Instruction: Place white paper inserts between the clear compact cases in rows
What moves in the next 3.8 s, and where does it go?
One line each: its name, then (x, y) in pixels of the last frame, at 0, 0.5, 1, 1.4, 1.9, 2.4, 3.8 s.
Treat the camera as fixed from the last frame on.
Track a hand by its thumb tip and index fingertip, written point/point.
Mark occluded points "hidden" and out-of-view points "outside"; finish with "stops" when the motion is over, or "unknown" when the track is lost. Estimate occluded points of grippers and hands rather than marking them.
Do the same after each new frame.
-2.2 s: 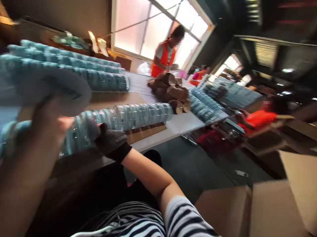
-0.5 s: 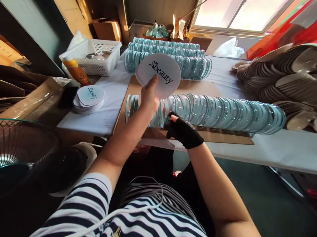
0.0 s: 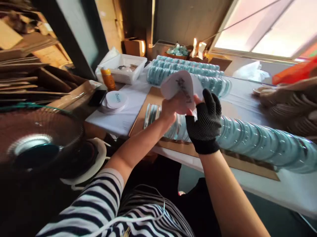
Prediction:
white oval paper insert: (182, 91) (220, 128) (173, 131) (169, 121) hidden hidden hidden
small bunch of white paper inserts: hidden (119, 83) (115, 95) stops
left hand: (184, 93)/(183, 94) (124, 83)/(104, 69) (162, 110)/(166, 105) (163, 114)/(168, 107) (160, 105)/(163, 99) (113, 91)/(112, 94) (118, 90)/(113, 82)
right hand: (190, 106)/(195, 93) (221, 141)/(242, 121) (177, 137)/(181, 124) (175, 127)/(175, 128) (166, 134)/(165, 138) (164, 135)/(167, 139) (218, 129)/(230, 116)

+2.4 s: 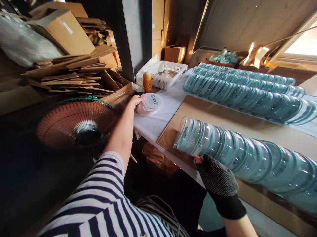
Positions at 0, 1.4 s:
left hand: (148, 96)/(147, 98) (154, 95)/(150, 88)
right hand: (197, 156)/(199, 161) (310, 187)/outside

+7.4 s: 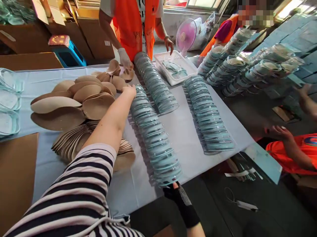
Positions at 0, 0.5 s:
row of clear compact cases: (154, 135) (161, 180)
left hand: (136, 95)/(133, 91) (156, 200)/(170, 197)

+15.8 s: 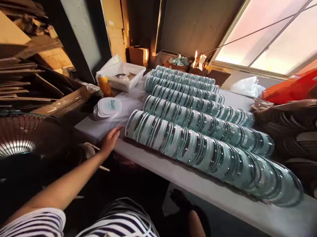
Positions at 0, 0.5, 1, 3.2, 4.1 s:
row of clear compact cases: (203, 151) (181, 144) (192, 145) (197, 147) (205, 151)
left hand: (119, 130)/(122, 127) (132, 117)/(136, 109) (132, 117)/(137, 110) (146, 122)/(149, 117) (145, 120)/(149, 116)

